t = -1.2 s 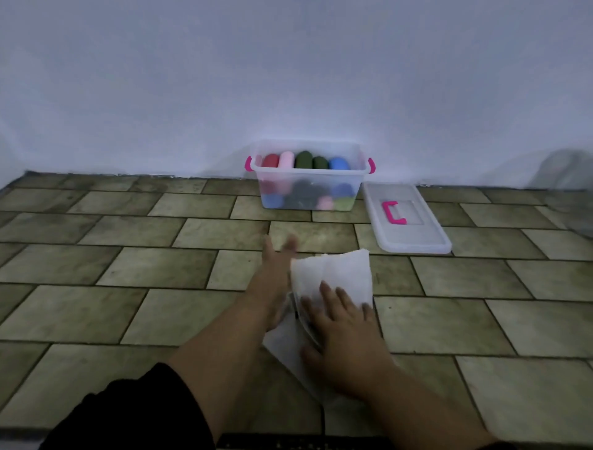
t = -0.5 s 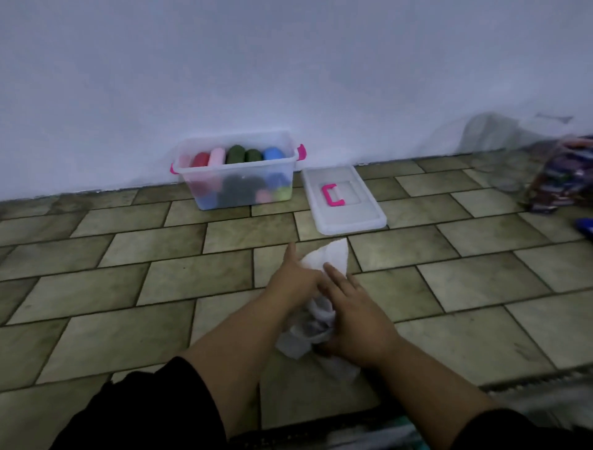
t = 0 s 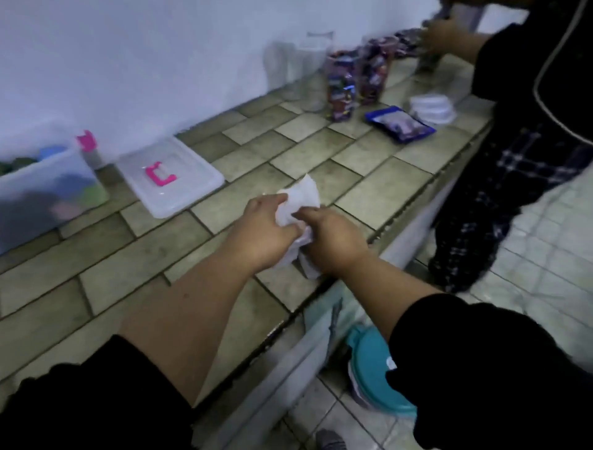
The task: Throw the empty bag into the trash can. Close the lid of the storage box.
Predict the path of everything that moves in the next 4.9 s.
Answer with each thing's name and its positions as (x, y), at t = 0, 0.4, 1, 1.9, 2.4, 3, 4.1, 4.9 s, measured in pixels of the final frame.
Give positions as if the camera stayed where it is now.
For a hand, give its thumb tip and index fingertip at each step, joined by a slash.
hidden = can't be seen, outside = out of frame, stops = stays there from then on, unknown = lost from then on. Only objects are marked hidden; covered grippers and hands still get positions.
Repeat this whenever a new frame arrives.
white empty bag: (298, 218) (489, 304) (453, 370) (436, 354) (410, 369) hidden hidden hidden
round teal trash can lid: (378, 369) (378, 369) (401, 371) (376, 352) (381, 355) (409, 369) hidden hidden
clear box lid with pink handle: (169, 175) (169, 175) (169, 175) (169, 175) (169, 175) (169, 175) (169, 175) (173, 159)
left hand: (301, 222)/(286, 190) (451, 312)/(461, 303) (418, 352)/(418, 342) (423, 313)/(412, 315) (423, 316)/(413, 321) (431, 333)/(415, 322) (214, 294)/(202, 255) (156, 181)/(154, 180)
right hand: (296, 236)/(287, 221) (483, 316)/(490, 295) (452, 379)/(451, 377) (433, 363)/(440, 350) (409, 379)/(406, 377) (460, 321)/(456, 320) (240, 241)/(267, 218) (197, 148)/(207, 136)

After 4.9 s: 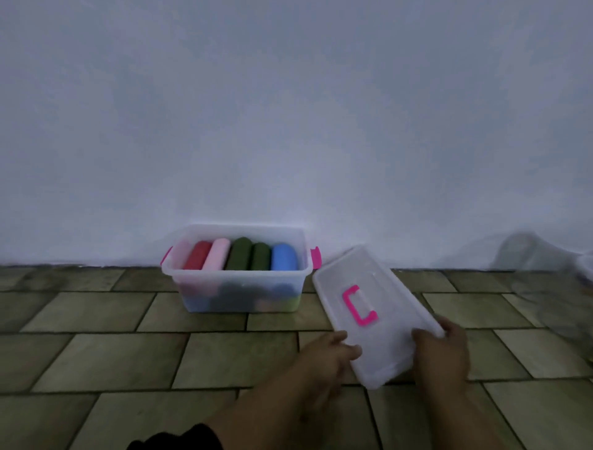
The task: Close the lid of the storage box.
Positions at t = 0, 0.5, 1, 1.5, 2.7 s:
clear box lid with pink handle: (372, 311) (267, 243) (241, 251) stops
left hand: (360, 352)/(353, 337) (191, 201)/(194, 209) (185, 245)/(168, 231) (201, 247)/(183, 238) (201, 235)/(160, 232)
right hand: (412, 330)/(429, 320) (336, 225)/(332, 206) (285, 228)/(298, 213) (262, 250)/(288, 228) (298, 248)/(320, 241)

